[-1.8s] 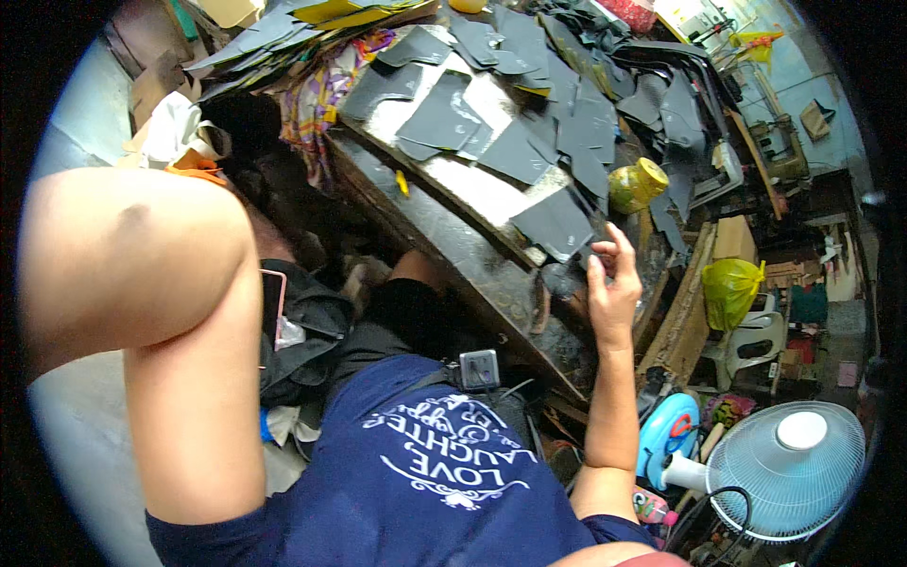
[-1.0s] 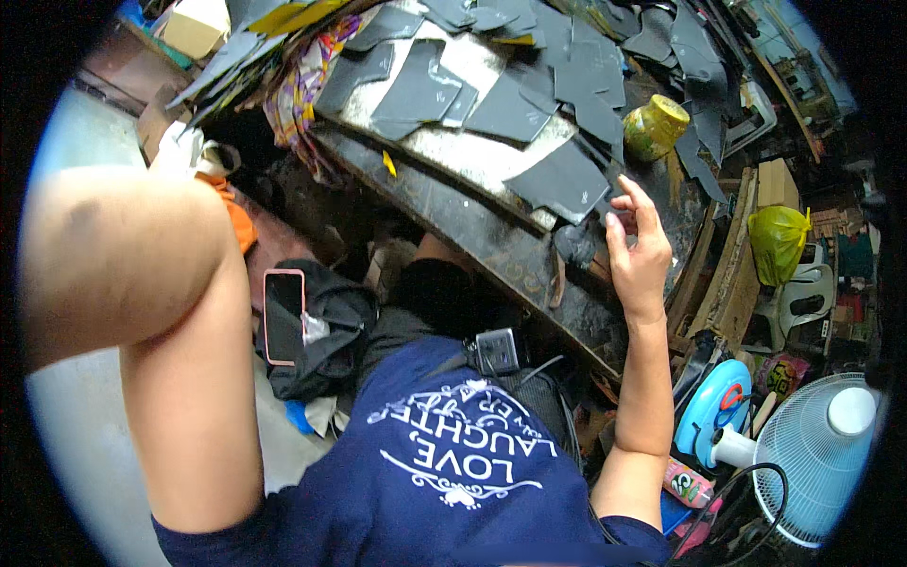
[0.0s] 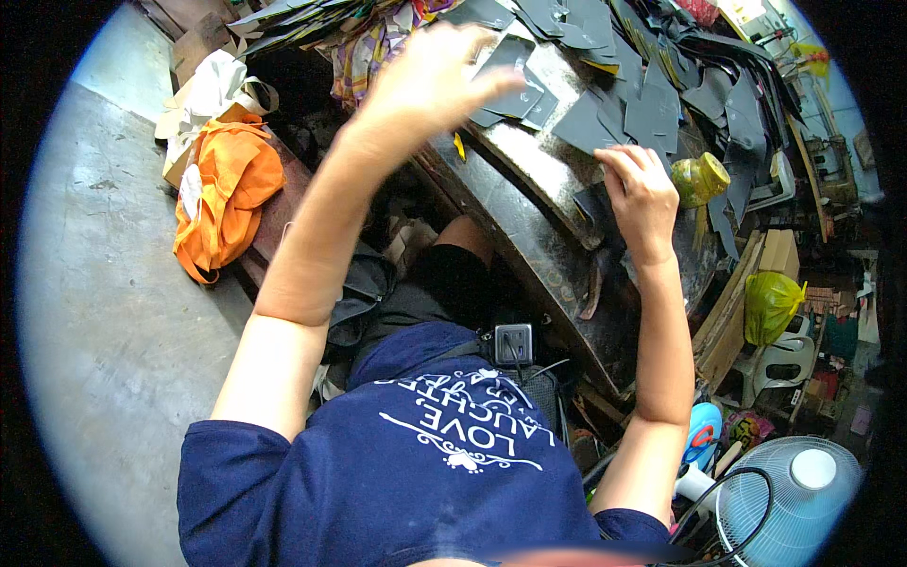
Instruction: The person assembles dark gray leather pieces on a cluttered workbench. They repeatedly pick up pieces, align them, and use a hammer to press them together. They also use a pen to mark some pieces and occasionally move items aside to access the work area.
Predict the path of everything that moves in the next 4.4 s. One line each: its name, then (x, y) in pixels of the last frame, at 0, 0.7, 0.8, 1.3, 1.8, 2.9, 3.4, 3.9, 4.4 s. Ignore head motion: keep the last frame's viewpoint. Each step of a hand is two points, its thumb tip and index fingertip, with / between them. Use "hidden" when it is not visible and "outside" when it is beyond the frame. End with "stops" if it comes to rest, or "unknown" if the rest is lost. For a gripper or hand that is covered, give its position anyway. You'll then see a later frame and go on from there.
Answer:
short gray leather piece: (537, 109) (537, 109) (537, 109) (514, 114) (574, 128) (625, 143) (626, 144) (644, 168) (644, 168)
long notched gray leather piece: (653, 108) (653, 108) (653, 108) (736, 131) (707, 258) (617, 283) (613, 282) (603, 314) (605, 314)
short gray leather piece with tab: (506, 78) (500, 30) (480, 14) (479, 29) stops
left hand: (509, 81)/(480, 35) (467, 36)/(469, 19) (462, 42)/(460, 18) (487, 114)/(488, 75) (522, 132)/(550, 99) (584, 186)/(612, 160) (587, 221)/(613, 161) (589, 247)/(630, 180) (588, 248)/(633, 180)
right hand: (604, 166)/(602, 151) (658, 144)/(673, 129) (640, 137)/(665, 116) (710, 131)/(739, 135) (722, 243)/(732, 230) (630, 245)/(645, 213) (625, 247)/(639, 219) (649, 238)/(647, 216) (642, 233)/(639, 206)

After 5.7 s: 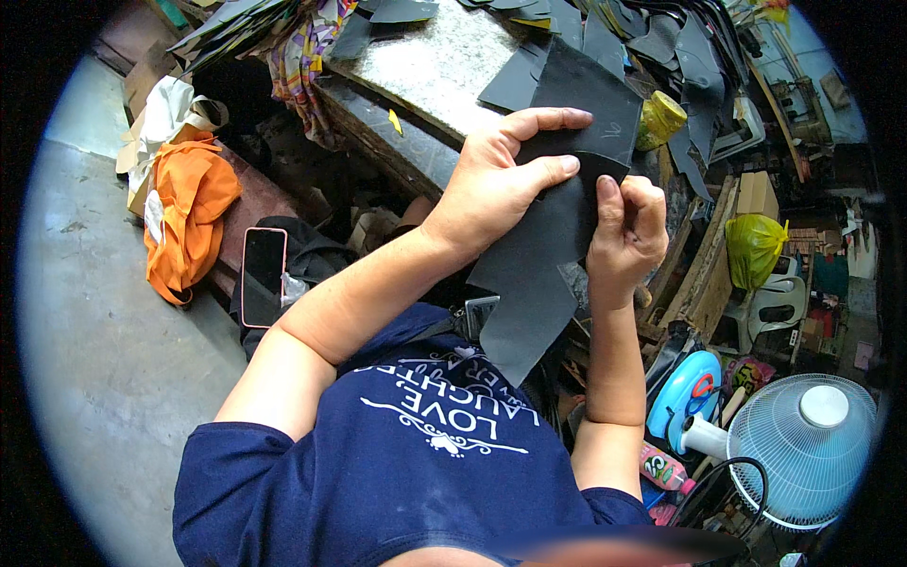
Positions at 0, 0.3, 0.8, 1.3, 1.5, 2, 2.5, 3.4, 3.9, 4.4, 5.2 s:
short gray leather piece: (585, 105) (601, 110) (662, 146) (583, 88) (534, 42) (518, 49) (536, 109) (535, 120) (535, 100) (513, 113) (573, 61)
long notched gray leather piece: (534, 269) (529, 254) (575, 260) (514, 178) (491, 132) (446, 156) (478, 171) (484, 175) (481, 177) (458, 185) (539, 173)
wooden-handled hammer: hidden hidden hidden (593, 244) (623, 234) (609, 161) (673, 181) (592, 123) (535, 136) (599, 151) (661, 227)
curved gray leather piece: (560, 152) (560, 152) (560, 152) (560, 152) (560, 152) (554, 168) (586, 194) stops
left hand: (576, 168)/(587, 124) (579, 176)/(597, 127) (578, 212)/(576, 194) (530, 117)/(528, 108) (499, 71)/(493, 60) (458, 93)/(457, 74) (470, 137)/(483, 85) (479, 140)/(477, 89) (473, 141)/(469, 87) (447, 146)/(455, 92) (528, 119)/(530, 71)
right hand: (600, 178)/(614, 194) (607, 171)/(615, 162) (672, 170)/(656, 164) (590, 262)/(607, 233) (625, 255)/(634, 241) (604, 165)/(602, 164) (668, 192)/(674, 184) (585, 138)/(592, 116) (544, 138)/(549, 116) (605, 165)/(612, 145) (653, 232)/(663, 223)

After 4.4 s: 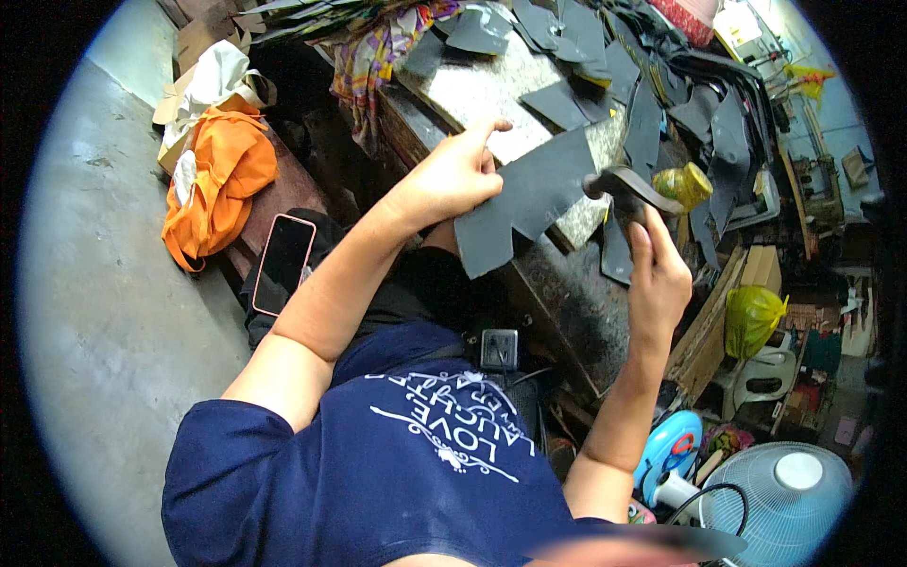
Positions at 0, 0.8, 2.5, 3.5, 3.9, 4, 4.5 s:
short gray leather piece: (561, 163) (628, 129) hidden hidden hidden hidden hidden
long notched gray leather piece: (497, 220) (577, 224) hidden hidden hidden hidden hidden
short gray leather piece with tab: (479, 31) (479, 31) (529, 246) (523, 256) (519, 256) (519, 260) (516, 265)
long notched gray leather piece: (642, 130) hidden (682, 202) (665, 171) (673, 180) (672, 179) (657, 172)
wooden-handled hammer: (631, 213) (671, 289) (661, 302) stops
left hand: (496, 181)/(511, 131) (577, 173)/(588, 129) (555, 208)/(580, 187) (554, 219)/(586, 210) (552, 221)/(579, 208) (552, 222)/(578, 209) (556, 224)/(581, 217)
right hand: (634, 226)/(642, 208) (663, 293)/(673, 286) (658, 221)/(666, 205) (631, 204)/(639, 191) (646, 204)/(651, 192) (643, 205)/(647, 194) (623, 203)/(630, 190)

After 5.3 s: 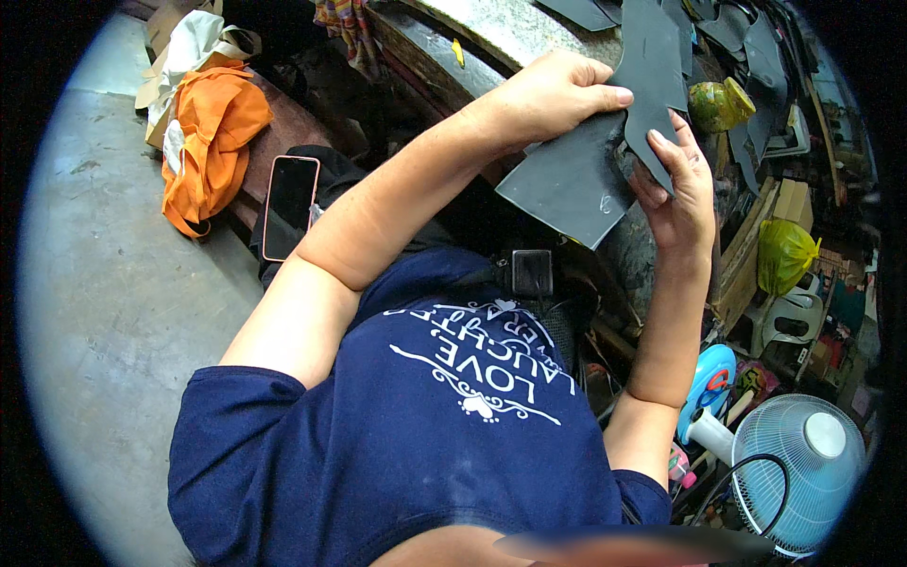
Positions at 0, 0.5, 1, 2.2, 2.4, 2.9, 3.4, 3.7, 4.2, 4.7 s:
short gray leather piece with tab: (571, 184) (571, 189) (578, 195) (551, 185) (527, 179) (507, 163) (555, 123) (564, 104) (572, 93) (543, 81)
long notched gray leather piece: (652, 68) (669, 70) (662, 73) (671, 67) (662, 54) (615, 87) (667, 68) (668, 72) (681, 64) (644, 69)
wooden-handled hammer: (703, 225) (703, 225) (703, 225) (703, 225) (703, 225) (732, 221) (637, 105) (633, 136) (684, 153) (696, 193)
left hand: (627, 96)/(623, 113) (629, 101)/(631, 114) (639, 144)/(646, 111) (586, 107)/(598, 112) (573, 99)/(575, 107) (501, 146)/(524, 85) (543, 88)/(562, 50) (564, 69)/(582, 33) (569, 66)/(579, 32) (543, 56)/(565, 31)
right hand: (652, 132)/(655, 106) (645, 126)/(669, 103) (645, 125)/(671, 97) (597, 188)/(608, 214) (639, 190)/(651, 177) (727, 226)/(733, 215) (646, 122)/(657, 100) (642, 152)/(656, 126) (674, 169)/(688, 147) (685, 200)/(705, 197)

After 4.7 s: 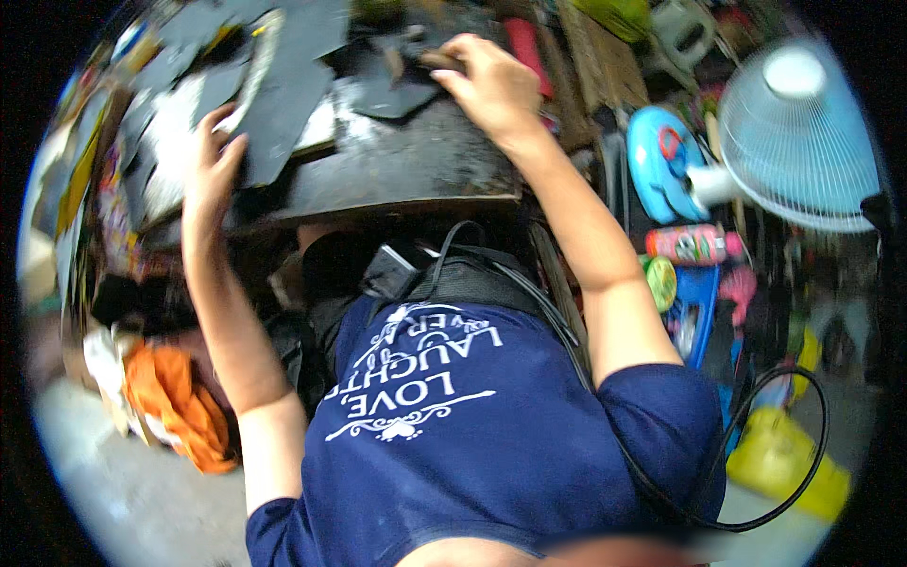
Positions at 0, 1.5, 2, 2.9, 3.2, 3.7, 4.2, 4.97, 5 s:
short gray leather piece with tab: (265, 149) (252, 142) (258, 144) (283, 143) (280, 155) (207, 187) (226, 171) (220, 177) (219, 177)
long notched gray leather piece: (302, 50) (300, 19) (305, 18) (294, 27) (264, 31) (214, 78) (246, 56) (258, 48) (258, 49)
wooden-handled hammer: (437, 60) (458, 74) stops
blue and white electric fan: (798, 135) (798, 135) (798, 135) (798, 135) (798, 135) (798, 135) (792, 97) (803, 104) (803, 106)
left hand: (243, 139)/(235, 107) (230, 141)/(230, 112) (234, 142)/(236, 113) (262, 137)/(258, 104) (274, 132)/(268, 95) (192, 176)/(184, 138) (204, 164)/(199, 139) (197, 168)/(196, 144) (197, 168)/(196, 144)
right hand: (436, 75)/(447, 52) (700, 276)/(703, 274) (734, 269)/(726, 269) (739, 262)/(743, 273) (754, 274)/(759, 281) (788, 251)/(794, 260) (751, 152)/(785, 166) unknown

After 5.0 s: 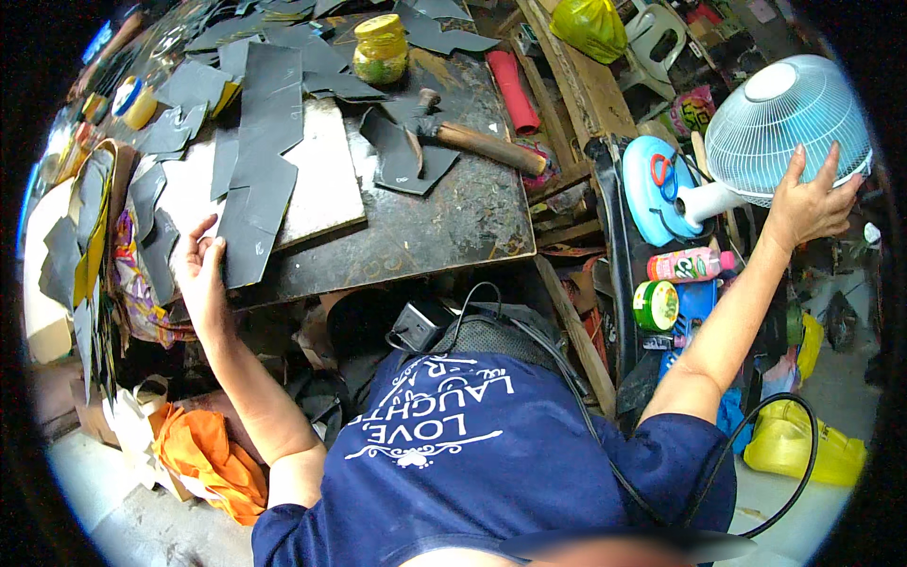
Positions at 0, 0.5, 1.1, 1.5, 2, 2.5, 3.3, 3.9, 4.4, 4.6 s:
short gray leather piece with tab: (245, 248) (252, 250) (231, 256) (229, 262) (227, 265) (237, 301) (249, 287) (198, 322) stops
long notched gray leather piece: (269, 116) (277, 118) (266, 127) (255, 136) (260, 135) (264, 160) (277, 142) (273, 122) stops
blue-capped ballpoint pen: hidden hidden hidden hidden hidden hidden (307, 46) (300, 147) (327, 107) (316, 130)
left hand: (221, 240)/(216, 215) (231, 240)/(225, 216) (219, 245)/(206, 219) (209, 253)/(196, 231) (207, 258)/(197, 237) (210, 293)/(196, 269) (239, 262)/(228, 236) (283, 214)/(267, 209) (293, 264)/(238, 243) (300, 252)/(254, 232)
right hand: (800, 142)/(836, 145) (818, 190)/(860, 217) (439, 65)/outside (378, 32)/outside outside (352, 73)/(323, 57) (314, 39)/(317, 30) (288, 206)/(259, 157) (294, 140)/(288, 132) (285, 175)/(287, 171)

